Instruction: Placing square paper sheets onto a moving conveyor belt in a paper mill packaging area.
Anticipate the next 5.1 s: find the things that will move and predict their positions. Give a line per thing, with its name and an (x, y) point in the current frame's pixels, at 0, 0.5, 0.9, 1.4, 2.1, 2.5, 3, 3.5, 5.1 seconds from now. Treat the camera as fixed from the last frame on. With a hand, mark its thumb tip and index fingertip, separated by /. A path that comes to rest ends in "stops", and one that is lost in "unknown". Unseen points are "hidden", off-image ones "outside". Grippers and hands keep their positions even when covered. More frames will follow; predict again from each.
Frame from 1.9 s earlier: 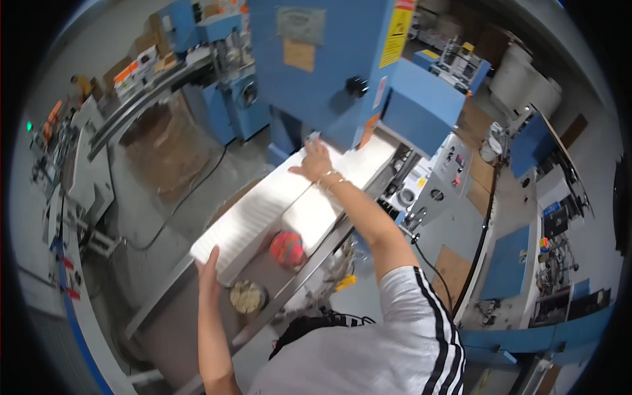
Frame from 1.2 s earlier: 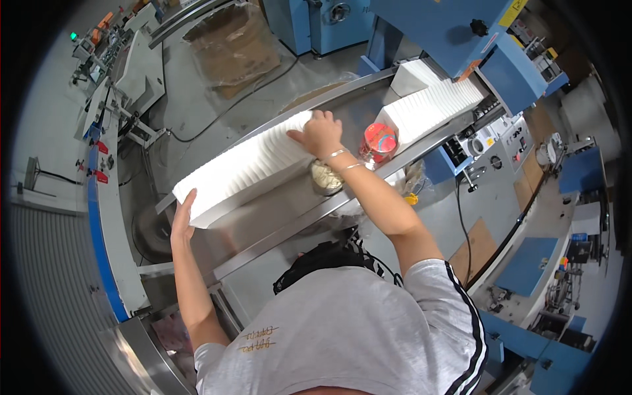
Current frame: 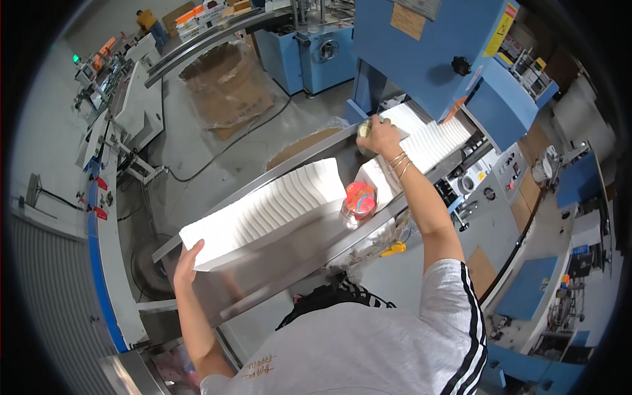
long stack of white paper squares: (265, 212) (262, 214) (240, 228) (241, 247) (238, 256) (169, 286) outside outside outside
left hand: (201, 241)/(194, 230) (201, 242)/(195, 233) (193, 245)/(187, 234) (192, 268)/(186, 256) (200, 273)/(192, 257) (152, 317)/(140, 305) outside outside (139, 374)/(133, 376)
right hand: (360, 140)/(374, 119) (320, 168)/(338, 167) (280, 199)/(313, 192) (304, 208)/(306, 209) (278, 249)/(277, 232) (202, 260)/(198, 235) (136, 369)/(135, 366) (140, 370)/(141, 375) (126, 353)/(128, 351)

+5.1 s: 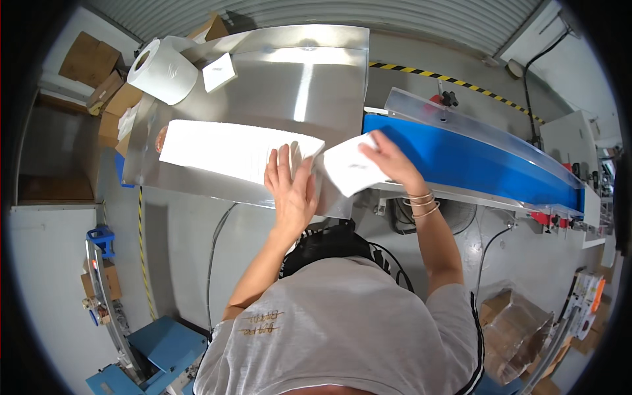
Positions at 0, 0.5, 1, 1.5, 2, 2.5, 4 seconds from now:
long stack of white paper squares: (240, 151) (238, 150) (237, 148) (234, 148) (232, 148) (232, 145) (222, 146)
small pack of white paper squares: (354, 164) (539, 185) (539, 185) (539, 185) (539, 185) hidden hidden
small pack of white paper squares: hidden (323, 157) (414, 149) (487, 165) (487, 165) (487, 165) hidden
small pack of white paper squares: hidden hidden hidden (331, 163) (452, 155) stops
small pack of white paper squares: hidden hidden hidden hidden (293, 148) (384, 145) (516, 174)
left hand: (312, 178)/(311, 158) (310, 177)/(315, 161) (300, 172)/(300, 154) (299, 176)/(300, 160) (294, 176)/(299, 158) (289, 169)/(290, 152) (276, 171)/(275, 156)
right hand: (364, 147)/(365, 142) (381, 154)/(385, 130) (425, 143)/(439, 139) (341, 159)/(340, 148) (379, 146)/(383, 125) (396, 149)/(406, 137) (328, 148)/(328, 136)

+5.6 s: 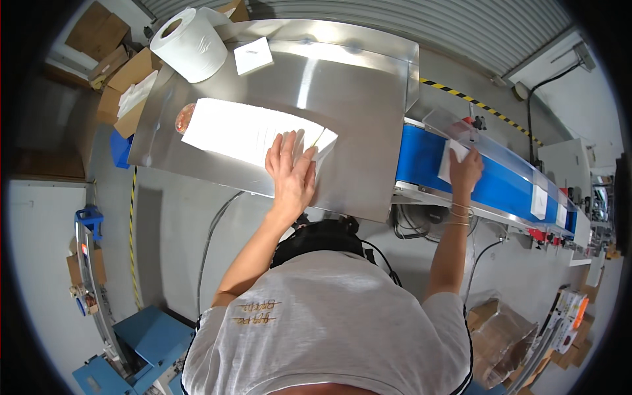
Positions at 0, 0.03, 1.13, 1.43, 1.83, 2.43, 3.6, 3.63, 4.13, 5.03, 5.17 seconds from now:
long stack of white paper squares: (255, 133) (256, 133) (251, 131) (249, 131) (243, 131) (245, 129) (238, 128) (240, 128) (245, 129) (237, 130) (235, 131)
small pack of white paper squares: (453, 163) (532, 198) (532, 198) (532, 198) (532, 198) (532, 198) hidden hidden hidden hidden hidden
small pack of white paper squares: (326, 141) (328, 141) (492, 177) (492, 177) (492, 177) (492, 177) (492, 177) (492, 177) hidden hidden hidden
small pack of white paper squares: hidden hidden (332, 151) (421, 153) (546, 202) (546, 202) (546, 202) (546, 202) (546, 202) hidden hidden
small pack of white paper squares: hidden hidden hidden hidden (292, 135) (439, 157) (547, 189) stops
small pack of white paper squares: hidden hidden hidden hidden hidden hidden (289, 134) (290, 136) (415, 146) (497, 171) (497, 171)
small pack of white paper squares: hidden hidden hidden hidden hidden hidden hidden hidden hidden (320, 134) (374, 139)
left hand: (309, 166)/(313, 150) (309, 166)/(314, 151) (301, 164)/(303, 147) (293, 162)/(295, 144) (292, 165)/(299, 149) (286, 160)/(291, 144) (282, 157)/(284, 140) (282, 156)/(281, 137) (265, 153)/(270, 137) (273, 155)/(270, 146) (263, 149)/(264, 136)
right hand: (446, 153)/(464, 149) (434, 151)/(449, 141) (336, 152)/(338, 136) (434, 150)/(442, 149) (329, 152)/(327, 129) (446, 148)/(459, 145) (310, 146)/(310, 128) (310, 147)/(310, 128) (419, 139)/(424, 144) (344, 142)/(349, 136) (398, 133)/(399, 137)

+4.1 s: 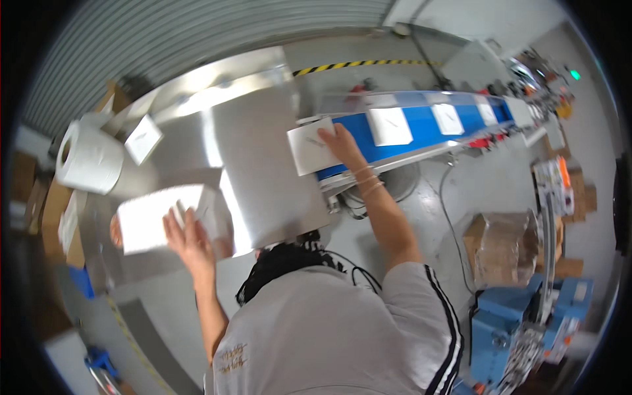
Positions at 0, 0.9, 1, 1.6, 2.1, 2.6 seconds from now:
long stack of white paper squares: (166, 216) (160, 220) (159, 222) (155, 220) stops
small pack of white paper squares: (313, 146) (400, 122) (400, 122) (400, 122) (400, 122) hidden
small pack of white paper squares: hidden (214, 200) (271, 164) (332, 141) stops
small pack of white paper squares: hidden hidden hidden (183, 213) (334, 139) (385, 128)
right hand: (318, 132)/(326, 133) (254, 176)/(256, 167) (297, 139)/(300, 141) (218, 205)/(203, 185) (350, 133)/(355, 122) (206, 200)/(201, 188)

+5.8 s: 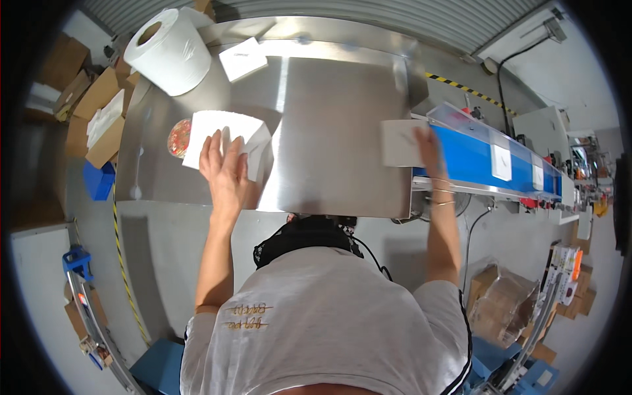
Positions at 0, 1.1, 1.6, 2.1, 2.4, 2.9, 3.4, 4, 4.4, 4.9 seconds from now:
long stack of white paper squares: (226, 141) (216, 149) (215, 138) (216, 144) (209, 136) (214, 142) (339, 162) (348, 157) stops
small pack of white paper squares: (403, 143) (535, 172) (535, 172) (535, 172) hidden hidden hidden hidden hidden hidden
small pack of white paper squares: hidden (417, 139) (511, 164) (511, 164) (511, 164) (511, 164) (511, 164) hidden hidden hidden
small pack of white paper squares: hidden hidden (243, 141) (423, 141) (531, 170) stops
small pack of white paper squares: hidden hidden hidden hidden (127, 180) (303, 147) (454, 148) (569, 186) stops
left hand: (237, 162)/(235, 144) (226, 162)/(226, 145) (239, 161)/(236, 145) (220, 161)/(218, 145) (225, 162)/(227, 147) (216, 162)/(188, 134) (332, 182)/(322, 156) (349, 188)/(358, 174) (348, 190)/(360, 173) (344, 192)/(363, 172)
right hand: (418, 135)/(413, 126) (425, 133)/(431, 134) (262, 147)/(258, 128) (438, 132)/(439, 134) (352, 130)/(357, 108) (311, 131)/(312, 130) (459, 140)/(462, 144) (382, 172)/(381, 149) (373, 172)/(372, 151) (373, 171)/(372, 150)

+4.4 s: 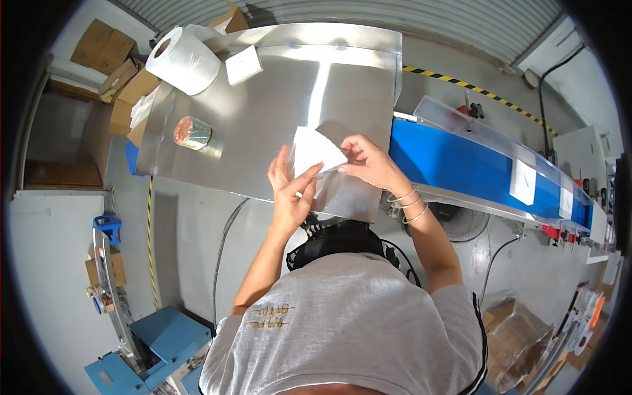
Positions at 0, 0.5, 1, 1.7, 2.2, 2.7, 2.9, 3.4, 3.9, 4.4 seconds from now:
long stack of white paper squares: (314, 151) (315, 152) (310, 148) (310, 146) (302, 141) (304, 144) (303, 145) (295, 143) stops
small pack of white paper squares: (335, 162) (329, 158) (320, 168) (533, 192) (533, 192) (533, 192) (533, 192) (533, 192) (533, 192) hidden
small pack of white paper squares: hidden hidden hidden hidden (320, 153) (446, 159) (479, 169) stops
small pack of white paper squares: hidden hidden hidden hidden hidden hidden hidden (313, 147) (310, 155) (437, 160)
left hand: (311, 184)/(320, 168) (308, 186)/(323, 168) (313, 182)/(315, 166) (306, 173)/(309, 155) (303, 175)/(309, 160) (294, 169)/(296, 150) (294, 172)/(299, 153) (294, 173)/(299, 157) (293, 172)/(293, 157) (274, 163)/(283, 151)
right hand: (342, 170)/(344, 149) (342, 168)/(344, 147) (345, 171)/(343, 159) (405, 148)/(413, 128) (329, 161)/(325, 141) (453, 156)/(458, 151) (447, 152)/(462, 136) (320, 155)/(314, 133) (320, 155)/(316, 142) (450, 148)/(454, 144)

